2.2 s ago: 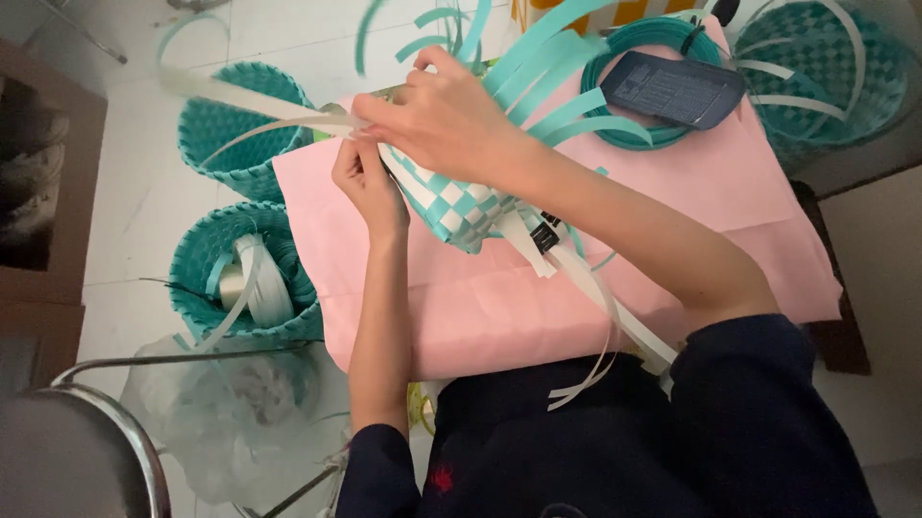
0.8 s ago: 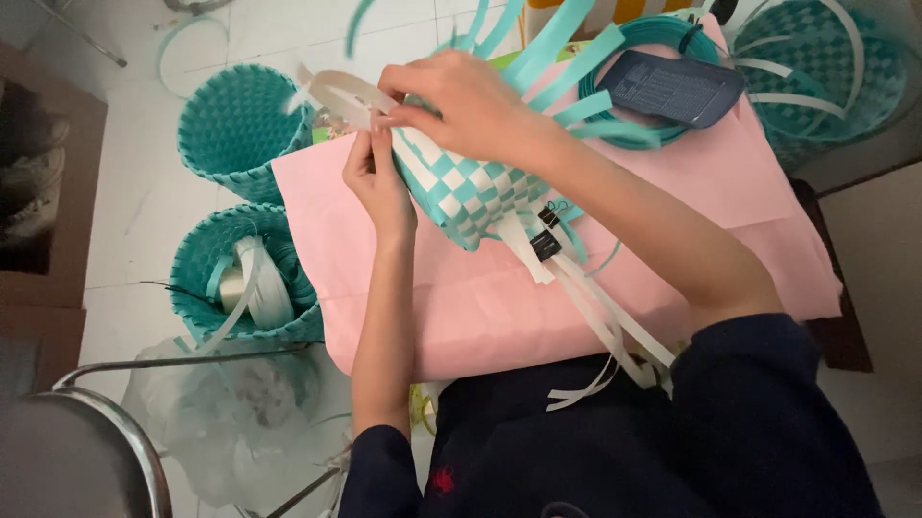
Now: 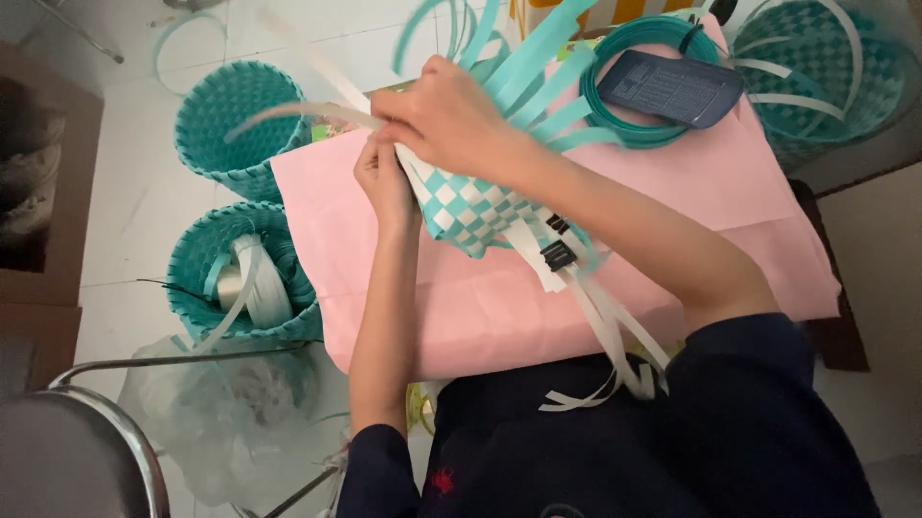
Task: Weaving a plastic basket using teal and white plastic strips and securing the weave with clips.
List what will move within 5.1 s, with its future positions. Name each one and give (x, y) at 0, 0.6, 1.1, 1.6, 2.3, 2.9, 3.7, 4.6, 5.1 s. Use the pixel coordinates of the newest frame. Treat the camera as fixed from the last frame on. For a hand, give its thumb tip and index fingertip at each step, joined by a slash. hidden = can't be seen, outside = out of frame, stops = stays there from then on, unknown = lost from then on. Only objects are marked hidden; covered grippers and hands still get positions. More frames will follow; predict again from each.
partly woven teal and white basket: (483, 180) (475, 180) (478, 171) (496, 172) (503, 168) (506, 167) (503, 168) (507, 164) (502, 161)
left hand: (383, 130)/(403, 151) (373, 136)/(376, 169) (386, 119)/(397, 133) (466, 153)/(435, 105) (478, 164)/(430, 114) (480, 162)/(436, 124) (474, 157)/(443, 109) (482, 167)/(446, 109) (471, 155)/(434, 107)
right hand: (378, 121)/(391, 121) (375, 146)/(399, 132) (391, 136)/(413, 109) (394, 121)/(418, 111) (405, 103)/(425, 101) (406, 149)/(446, 130) (396, 127)/(447, 123) (380, 80)/(410, 107) (371, 126)/(386, 46)

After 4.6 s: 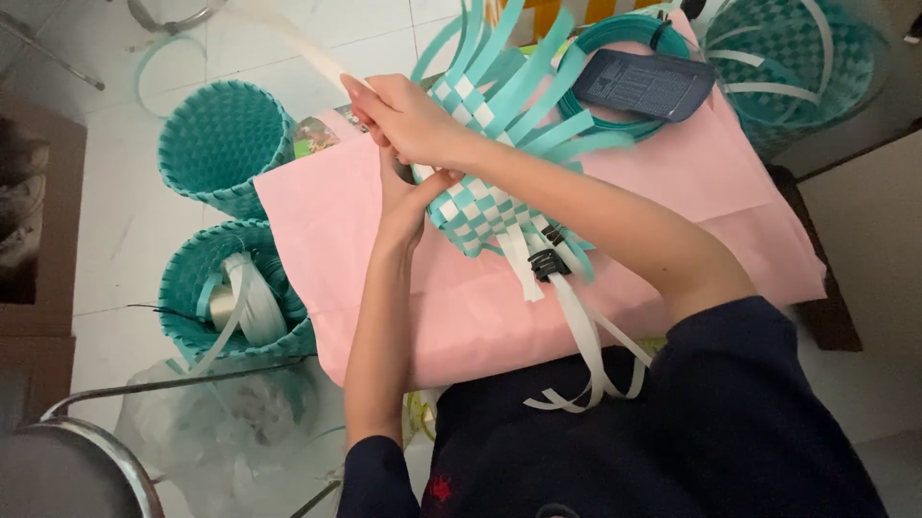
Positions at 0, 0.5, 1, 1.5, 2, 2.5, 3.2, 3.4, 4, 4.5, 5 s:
partly woven teal and white basket: (478, 170) (473, 166) (419, 144) (430, 140) (444, 145) (442, 141) (444, 144) (446, 140) (459, 148) (471, 139) (487, 140)
left hand: (454, 174)/(416, 120) (443, 163)/(404, 118) (396, 148)/(332, 111) (418, 146)/(347, 108) (441, 154)/(370, 116) (425, 147)/(353, 112) (434, 153)/(355, 116) (439, 155)/(356, 116) (443, 152)/(376, 106) (455, 154)/(393, 112) (468, 173)/(398, 104)
right hand: (344, 97)/(377, 120) (338, 142)/(349, 63) (496, 124)/(514, 76) (504, 91)/(513, 139) (498, 99)/(510, 141) (495, 121)/(508, 141) (487, 134)/(493, 131) (494, 110)/(546, 158) (501, 98)/(507, 137) (540, 73)/(532, 67) (523, 89)/(543, 55)

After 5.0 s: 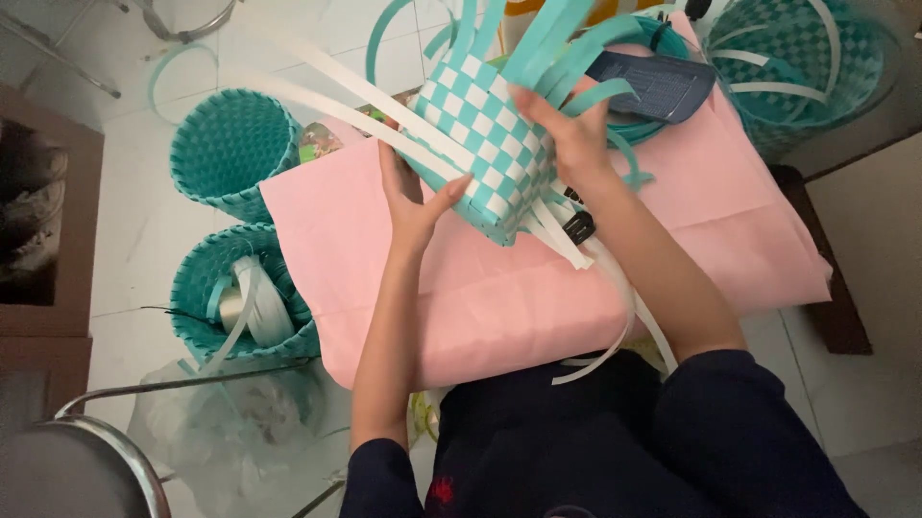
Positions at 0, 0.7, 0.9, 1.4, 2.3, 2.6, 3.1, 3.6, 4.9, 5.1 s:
partly woven teal and white basket: (483, 144) (469, 150) (464, 150) (448, 149) (450, 145) (458, 101) (483, 89) (510, 63) (459, 114) (446, 132)
left hand: (464, 177)/(395, 110) (451, 151)/(401, 131) (424, 145)/(386, 130) (400, 135)/(387, 124) (388, 129)/(401, 127) (411, 147)/(424, 146) (427, 149)/(442, 140) (407, 138)/(405, 154) (370, 140)/(360, 113) (358, 144)/(368, 124)
right hand: (518, 94)/(537, 60) (516, 81)/(521, 101) (521, 89)/(565, 20) (521, 106)/(524, 121) (559, 135)/(535, 55) (686, 46)/outside (560, 75)/(607, 84) (626, 44)/(610, 16) (553, 86)/(549, 80) (525, 127)/(518, 115)

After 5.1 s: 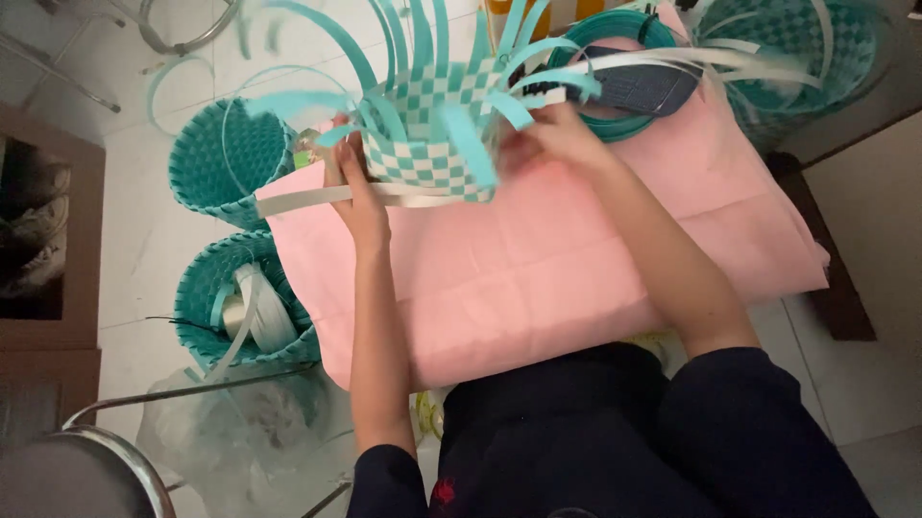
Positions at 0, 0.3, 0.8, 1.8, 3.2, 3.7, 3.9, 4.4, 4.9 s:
partly woven teal and white basket: (432, 132) (445, 131) (459, 122) (448, 130) (441, 131) (440, 129) (438, 128) (432, 110) (420, 121)
left hand: (343, 147)/(354, 127) (381, 139)/(363, 108) (416, 154)/(395, 127) (454, 182)/(411, 143) (441, 150)/(397, 136) (441, 154)/(404, 126) (446, 160)/(400, 127) (386, 169)/(322, 107) (428, 147)/(335, 117)
right hand: (512, 124)/(505, 112) (511, 125)/(505, 122) (503, 170)/(507, 118) (498, 178)/(488, 126) (479, 159)/(475, 104) (475, 159)/(479, 97) (475, 154)/(484, 93) (473, 133)/(492, 67) (455, 166)/(482, 85)

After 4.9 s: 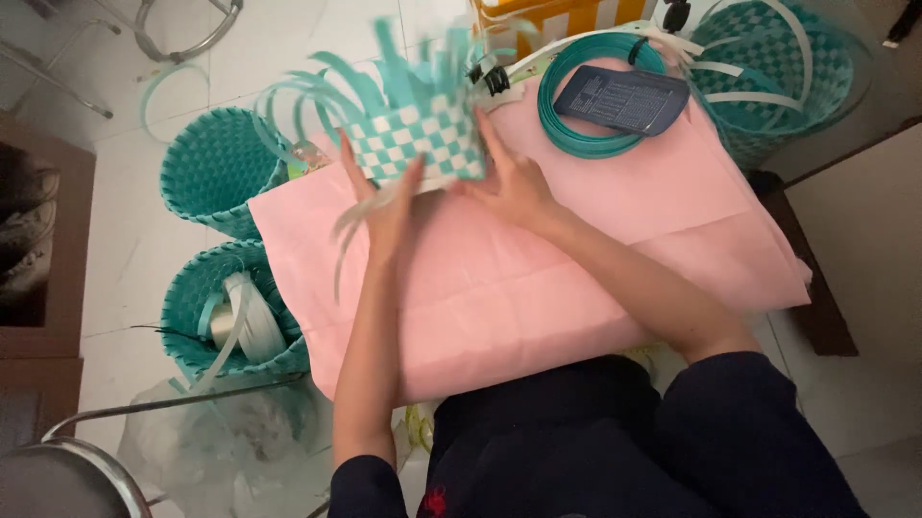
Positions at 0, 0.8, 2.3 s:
partly woven teal and white basket: (418, 137) (390, 144) (426, 121)
left hand: (426, 161)/(335, 131) (301, 158)/(322, 138) (304, 143)/(317, 179)
right hand: (452, 180)/(479, 103) (485, 163)/(483, 158) (499, 130)/(496, 126)

